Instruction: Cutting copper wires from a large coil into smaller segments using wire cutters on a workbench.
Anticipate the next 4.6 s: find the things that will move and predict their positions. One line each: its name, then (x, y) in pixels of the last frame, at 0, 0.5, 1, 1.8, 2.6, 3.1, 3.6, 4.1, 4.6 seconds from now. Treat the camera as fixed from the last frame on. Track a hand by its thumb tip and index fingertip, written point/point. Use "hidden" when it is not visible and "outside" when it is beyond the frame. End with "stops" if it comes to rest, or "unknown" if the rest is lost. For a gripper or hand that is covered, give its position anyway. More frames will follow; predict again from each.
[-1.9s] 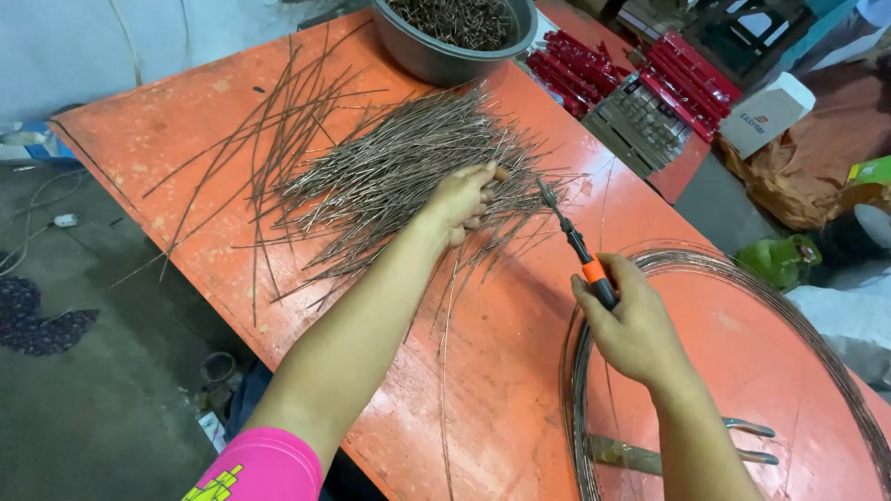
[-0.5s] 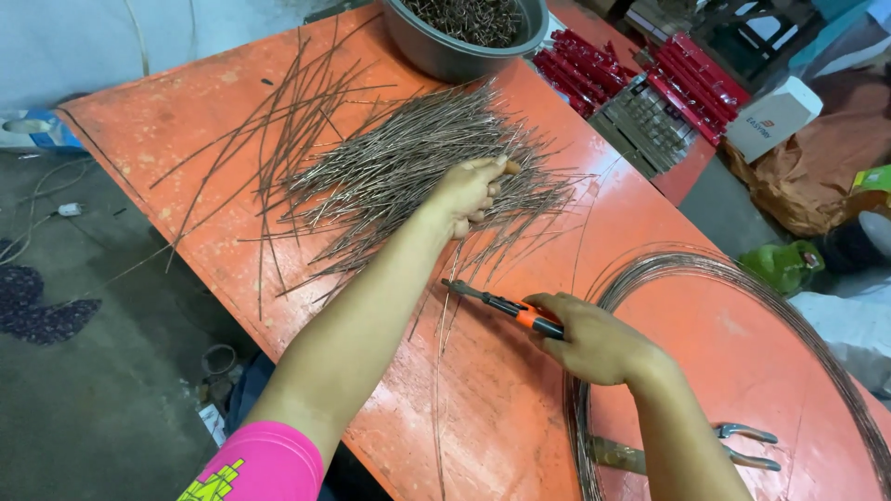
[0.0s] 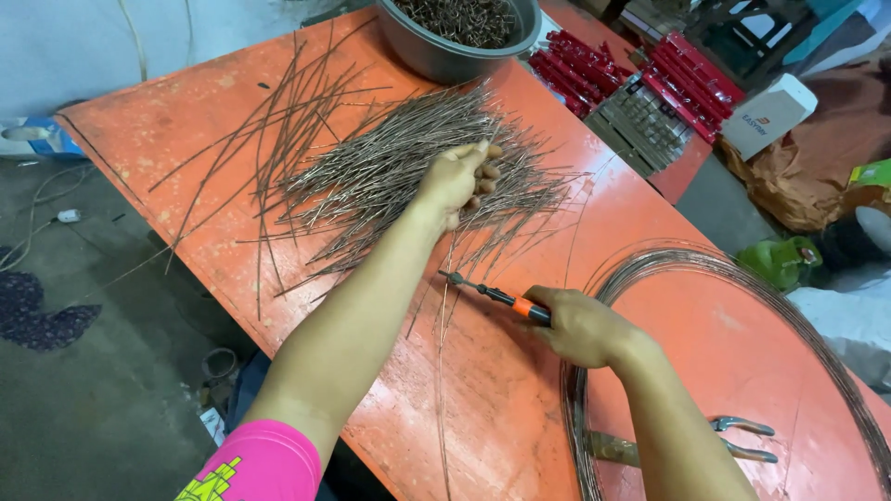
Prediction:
orange and black wire cutters: (505, 299) (532, 258) (531, 247) (533, 252) (531, 255) (531, 251) (505, 285) (505, 281) (507, 277)
long copper wire strand: (440, 369) (444, 358) (434, 372) (425, 379) (410, 380) (410, 358) (440, 339) (442, 330) (459, 327)
short straight copper wire piece: (461, 220) (430, 263) (446, 287) (450, 289) (443, 289) (428, 229) (447, 169) (456, 160) (462, 147)
left hand: (483, 144)/(497, 149) (452, 203)/(463, 203) (470, 243)/(484, 247) (476, 245)/(489, 252) (468, 252)/(479, 260) (443, 191)/(456, 196) (465, 119)/(481, 126) (469, 116)/(482, 120) (474, 95)/(490, 97)
right hand: (528, 328)/(526, 307) (537, 296)/(550, 269) (527, 284)/(537, 276) (531, 297)/(539, 284) (532, 301)/(543, 293) (537, 294)/(541, 299) (519, 318)/(506, 282) (520, 314)/(504, 278) (522, 310)/(505, 269)

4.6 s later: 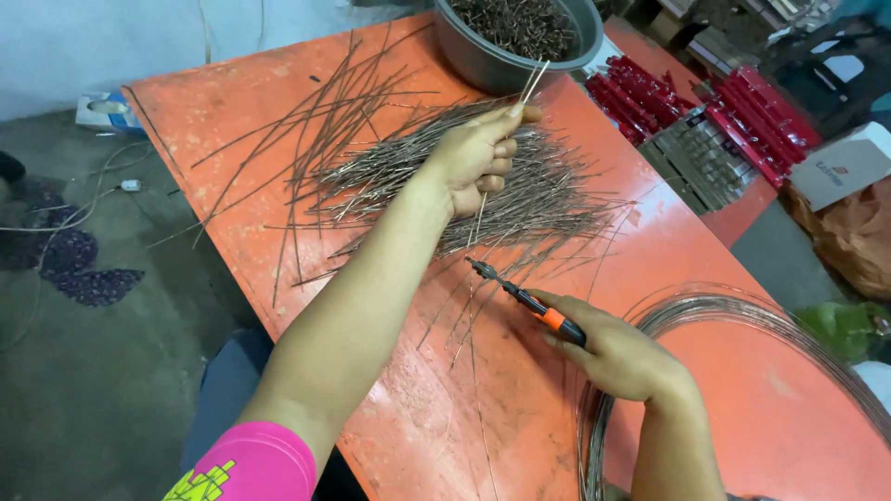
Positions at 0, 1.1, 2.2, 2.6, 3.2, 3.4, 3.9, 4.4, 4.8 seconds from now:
orange and black wire cutters: (530, 302) (516, 312) (545, 290) (537, 302) (546, 311) (555, 315) (539, 349) (523, 356) (512, 355)
long copper wire strand: (472, 348) (449, 372) (476, 383) (452, 427) (442, 445) (443, 446) (411, 388) (430, 407) (436, 412)
short straight copper wire piece: (500, 159) (513, 191) (464, 348) (452, 362) (451, 362) (454, 358) (420, 214) (475, 229) (476, 228)
left hand: (519, 106)/(537, 109) (543, 142)/(559, 148) (481, 288)/(496, 288) (475, 304)/(494, 305) (483, 303)/(499, 301) (484, 304)/(501, 306) (428, 155)/(448, 155) (497, 183)/(512, 185) (502, 179)/(517, 181)
right hand: (542, 340)/(529, 293) (529, 344)/(523, 312) (546, 332)/(547, 307) (539, 347)/(551, 330) (535, 355)/(558, 373) (542, 364)/(564, 377) (552, 390)/(548, 391) (544, 398)/(535, 358) (535, 394)/(527, 356)

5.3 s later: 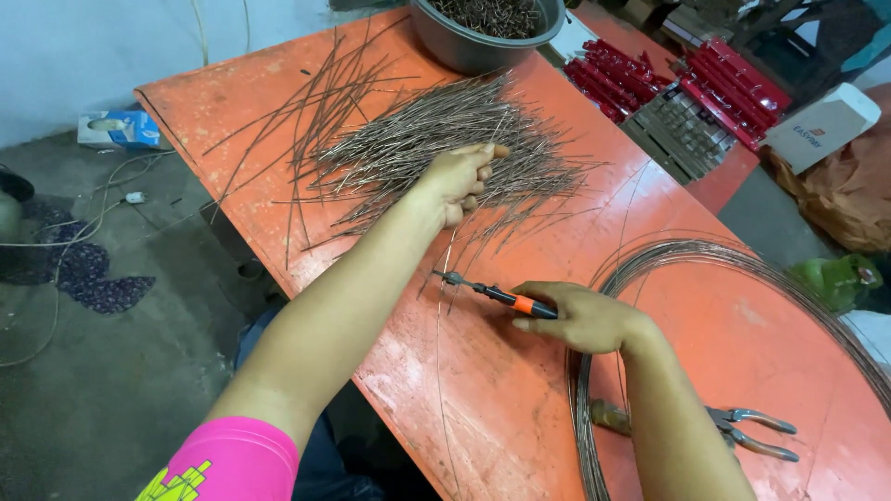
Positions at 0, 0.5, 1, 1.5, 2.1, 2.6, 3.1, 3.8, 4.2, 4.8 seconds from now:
orange and black wire cutters: (500, 295) (517, 272) (537, 244) (535, 247) (535, 249) (529, 269) (501, 287) (504, 287) (502, 280) (530, 238)
long copper wire strand: (439, 355) (470, 312) (491, 326) (450, 369) (431, 364) (408, 341) (425, 340) (439, 340) (448, 339) (499, 321)
short straight copper wire piece: (469, 188) (421, 179) (465, 298) (456, 293) (439, 283) (429, 191) (456, 183) (473, 179) (452, 157) (451, 274)
left hand: (488, 145)/(505, 147) (425, 132)/(438, 131) (485, 249)/(500, 250) (473, 244)/(492, 245) (454, 233)/(473, 236) (447, 143)/(464, 145) (477, 139)/(492, 143) (496, 134)/(509, 137) (456, 110)/(470, 111) (464, 230)/(477, 230)
right hand: (517, 319)/(511, 299) (525, 307)/(531, 290) (537, 284)/(543, 273) (541, 287)/(546, 276) (532, 293)/(552, 297) (535, 303)/(532, 287) (517, 315)/(506, 287) (517, 314)/(508, 286) (511, 311)/(508, 287) (529, 281)/(534, 260)

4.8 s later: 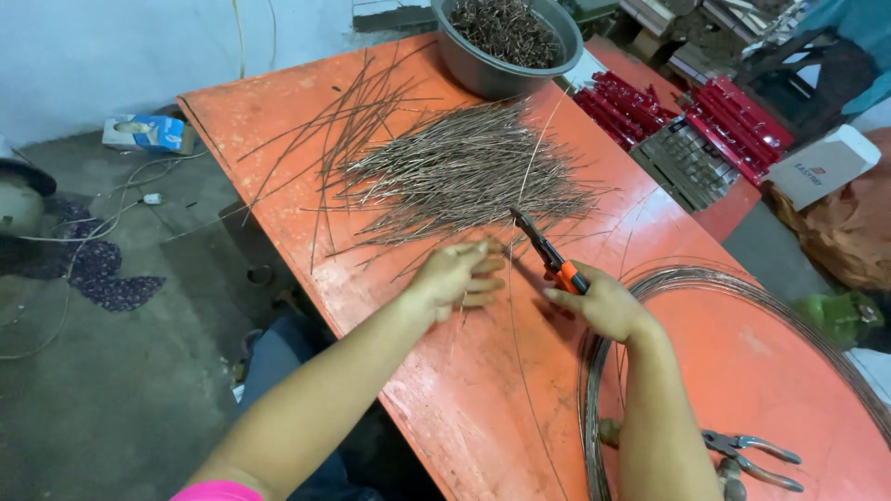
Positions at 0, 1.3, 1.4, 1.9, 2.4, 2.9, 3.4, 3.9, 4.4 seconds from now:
orange and black wire cutters: (548, 255) (557, 268) (557, 266) (565, 265) (541, 288) (519, 307) (512, 308) (511, 307) (523, 301)
long copper wire strand: (514, 334) (453, 379) (453, 379) (439, 359) (431, 347) (443, 347) (445, 347) (449, 345) (471, 349)
short straight copper wire piece: (469, 285) (469, 304) (470, 301) (456, 265) (459, 207) (475, 202) (478, 202) (486, 203) (473, 177)
left hand: (485, 243)/(497, 244) (493, 260)/(511, 262) (493, 258)/(508, 261) (474, 224)/(489, 225) (485, 166)/(498, 170) (496, 162)/(509, 166) (501, 163)/(511, 165) (513, 162)/(524, 162) (480, 136)/(495, 137)
right hand: (546, 297)/(550, 277) (556, 304)/(566, 301) (552, 304)/(565, 305) (562, 294)/(567, 303) (551, 325)/(544, 298) (536, 335)/(522, 306) (531, 334)/(517, 304) (532, 332)/(516, 305) (538, 330)/(531, 308)

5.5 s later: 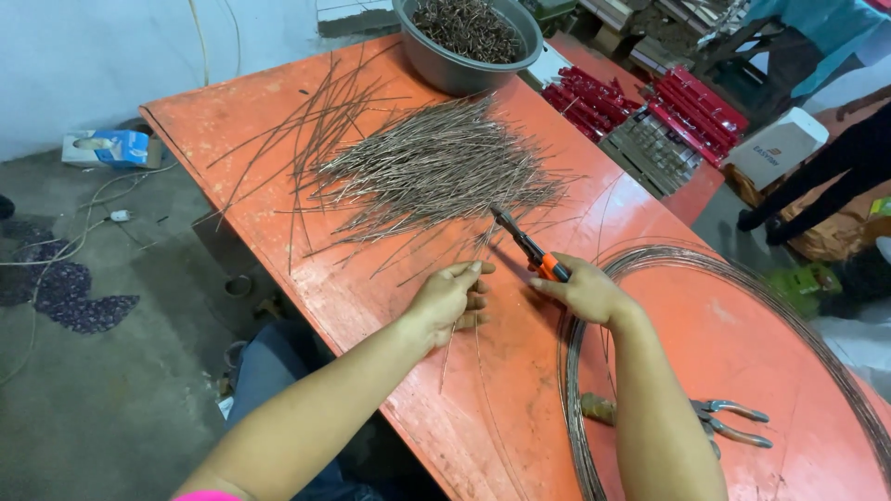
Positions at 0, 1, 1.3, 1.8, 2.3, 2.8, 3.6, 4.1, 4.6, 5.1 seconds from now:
orange and black wire cutters: (533, 250) (527, 252) (524, 255) (536, 250) (535, 263) (520, 272) (522, 272) (518, 272) (520, 280) (509, 295)
long copper wire strand: (479, 355) (439, 373) (432, 370) (410, 360) (434, 339) (437, 321) (437, 326) (433, 318) (434, 335) (437, 344)
short straight copper wire piece: (459, 309) (447, 294) (444, 294) (428, 265) (451, 195) (455, 205) stops
left hand: (475, 266)/(490, 268) (469, 250)/(486, 253) (467, 250)/(483, 253) (454, 216)/(470, 220) (467, 156)/(479, 158) (470, 170)/(481, 173) (467, 170)/(478, 171) (466, 170)/(476, 170) (466, 169)/(476, 170) (471, 170)/(483, 170)
right hand: (534, 283)/(536, 263) (531, 289)/(534, 282) (528, 292)/(536, 287) (532, 288)/(542, 293) (536, 294)/(532, 288) (540, 299)/(535, 271) (540, 300)/(537, 269) (537, 300)/(533, 272) (540, 305)/(534, 281) (525, 318)/(512, 296)

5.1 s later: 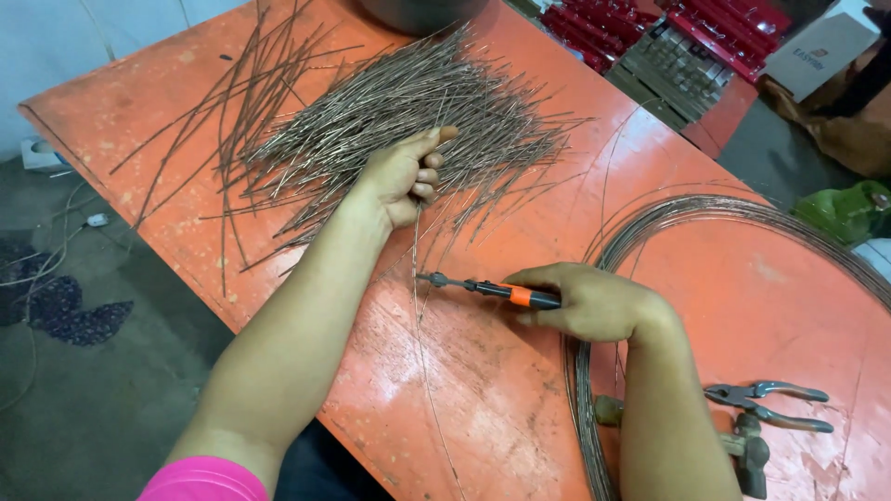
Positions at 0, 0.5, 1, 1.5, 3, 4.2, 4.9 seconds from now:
orange and black wire cutters: (494, 289) (492, 290) (483, 289) (495, 278) (520, 237) (516, 244) (503, 307)
long copper wire strand: (420, 348) (426, 345) (421, 347) (436, 329) (435, 387) (409, 404) (405, 367)
short straight copper wire piece: (423, 185) (424, 178) (426, 177) (395, 177) (430, 301) (420, 303) (393, 201)
left hand: (437, 132)/(454, 130) (436, 124)/(451, 122) (441, 123)/(457, 122) (399, 124)/(413, 120) (448, 245)/(468, 244) (438, 245)/(458, 247) (405, 145)/(424, 149)
right hand: (514, 320)/(500, 289) (508, 321)/(492, 292) (503, 324)/(494, 300) (516, 317)/(511, 289) (526, 285)/(526, 254) (519, 296)/(537, 292) (523, 345)/(519, 312)

